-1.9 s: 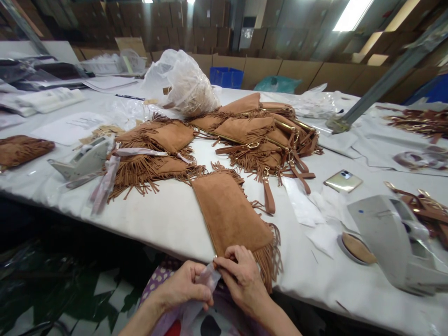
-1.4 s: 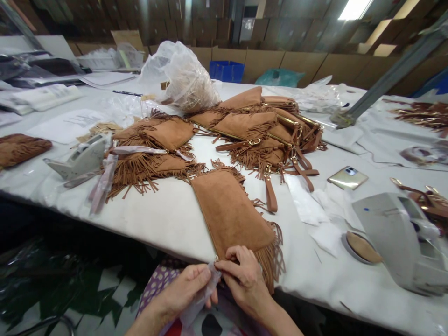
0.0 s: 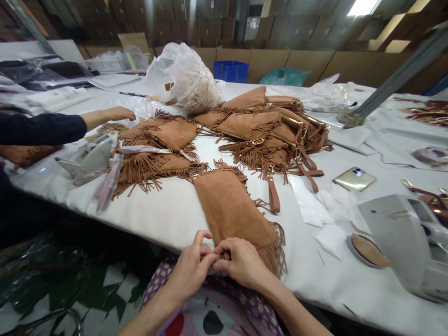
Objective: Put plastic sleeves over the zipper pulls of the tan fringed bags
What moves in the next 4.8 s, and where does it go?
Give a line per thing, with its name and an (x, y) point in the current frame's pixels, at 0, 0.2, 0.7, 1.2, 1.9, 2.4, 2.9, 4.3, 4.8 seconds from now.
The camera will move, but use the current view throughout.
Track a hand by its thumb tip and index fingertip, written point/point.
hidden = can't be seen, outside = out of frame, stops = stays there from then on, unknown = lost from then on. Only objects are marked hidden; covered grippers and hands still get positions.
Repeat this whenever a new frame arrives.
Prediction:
tan fringed suede bag: (233, 211) (234, 212) (233, 212) (233, 211) (233, 208) (232, 210) (232, 214) (231, 222) (231, 222)
left hand: (214, 254)/(214, 242) (212, 250)/(210, 238) (221, 273)/(217, 276) (217, 262)/(213, 275) (217, 262)/(214, 273) stops
right hand: (218, 263)/(215, 259) (219, 262)/(217, 263) (216, 261)/(218, 262) (220, 255)/(217, 262) (221, 255)/(216, 259) (223, 259)/(217, 266) (226, 276)/(213, 262) outside outside

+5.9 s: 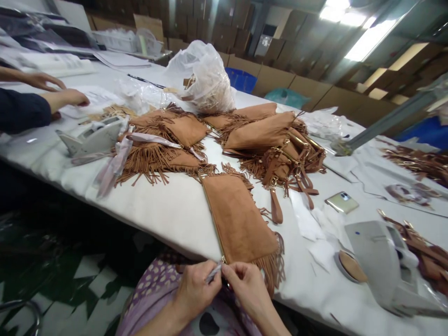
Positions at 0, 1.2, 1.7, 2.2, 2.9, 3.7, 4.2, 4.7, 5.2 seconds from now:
tan fringed suede bag: (238, 222) (236, 220) (237, 219) (238, 220) (240, 219) (239, 224) (238, 226) (239, 227) (234, 231)
translucent plastic sleeve: hidden hidden hidden (204, 286) (209, 290) (227, 282) (227, 304) (228, 308) (225, 310)
left hand: (218, 269)/(218, 278) (221, 264)/(214, 280) (221, 262)/(215, 274) (217, 261)/(220, 276) (222, 261)/(220, 272) (234, 274)/(226, 287) (238, 276)/(230, 276) (233, 280)/(228, 267) (234, 273)/(221, 269)
right hand: (223, 263)/(229, 284) (231, 275)/(228, 263) (220, 264)/(217, 260) (226, 274)/(219, 258) (226, 269)/(219, 253) (241, 281)/(233, 258) (245, 285)/(239, 263) (248, 293)/(241, 276) (236, 278)/(233, 297)

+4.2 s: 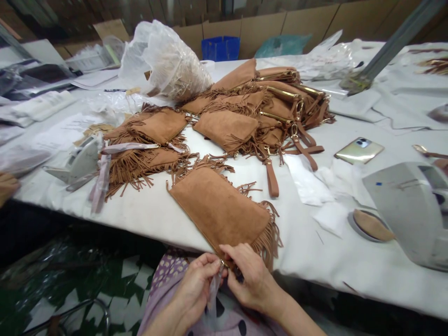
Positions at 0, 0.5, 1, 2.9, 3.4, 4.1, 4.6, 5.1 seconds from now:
translucent plastic sleeve: (214, 289) (216, 293) (215, 295) hidden (206, 268) (196, 274) (193, 267) (201, 264)
left hand: (224, 261)/(219, 261) (224, 265)/(219, 252) (222, 258)/(211, 256) unknown
right hand: (233, 268)/(221, 248) (235, 276)/(223, 260) (222, 263)/(226, 281) outside unknown

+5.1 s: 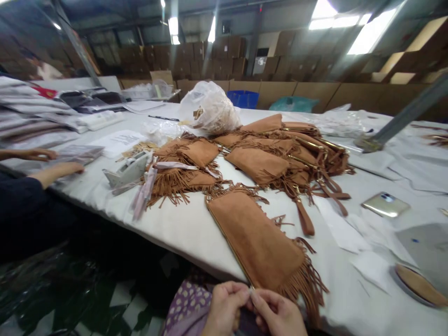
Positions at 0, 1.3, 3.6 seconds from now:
tan fringed suede bag: (255, 241) (256, 231) (212, 150)
tan fringed suede bag: (258, 165) (258, 165) (278, 189)
translucent plastic sleeve: (249, 295) (233, 291) (191, 193)
left hand: (250, 288)/(249, 296) (250, 270)/(253, 276) (278, 177)/(280, 179)
right hand: (250, 290)/(249, 304) (251, 274)/(255, 277) (303, 258)/(315, 237)

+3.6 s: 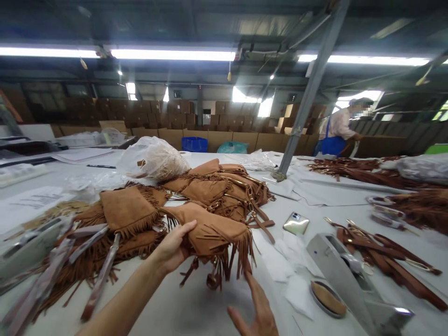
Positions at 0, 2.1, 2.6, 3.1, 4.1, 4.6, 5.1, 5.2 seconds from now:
tan fringed suede bag: (209, 231) hidden hidden (183, 263) (179, 267) stops
translucent plastic sleeve: hidden (296, 301) (282, 277) (264, 301) (248, 334) (245, 328) (243, 320) (242, 320)
right hand: (235, 306)/(242, 275) (304, 283)/(306, 284) (278, 262)/(279, 258) (261, 284)/(260, 288) (249, 313)/(249, 321) (248, 316)/(251, 318) (247, 312)/(248, 317) (246, 312)/(247, 319)

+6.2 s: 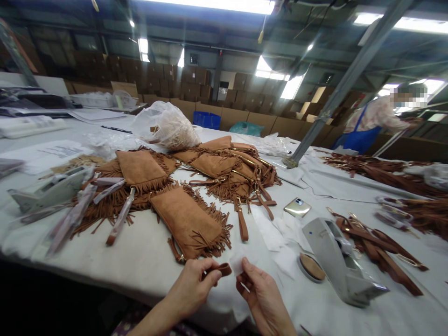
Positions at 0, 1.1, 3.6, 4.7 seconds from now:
tan fringed suede bag: (187, 220) (186, 220) (174, 239) (185, 239)
translucent plastic sleeve: (239, 266) (235, 270) (143, 304) (138, 287)
left hand: (221, 270)/(224, 280) (200, 273)/(206, 278) (144, 295)/(153, 310) (140, 273)/(145, 285)
right hand: (243, 258)/(241, 267) (219, 272)/(222, 265) (159, 276)/(167, 300) (164, 267)/(153, 287)

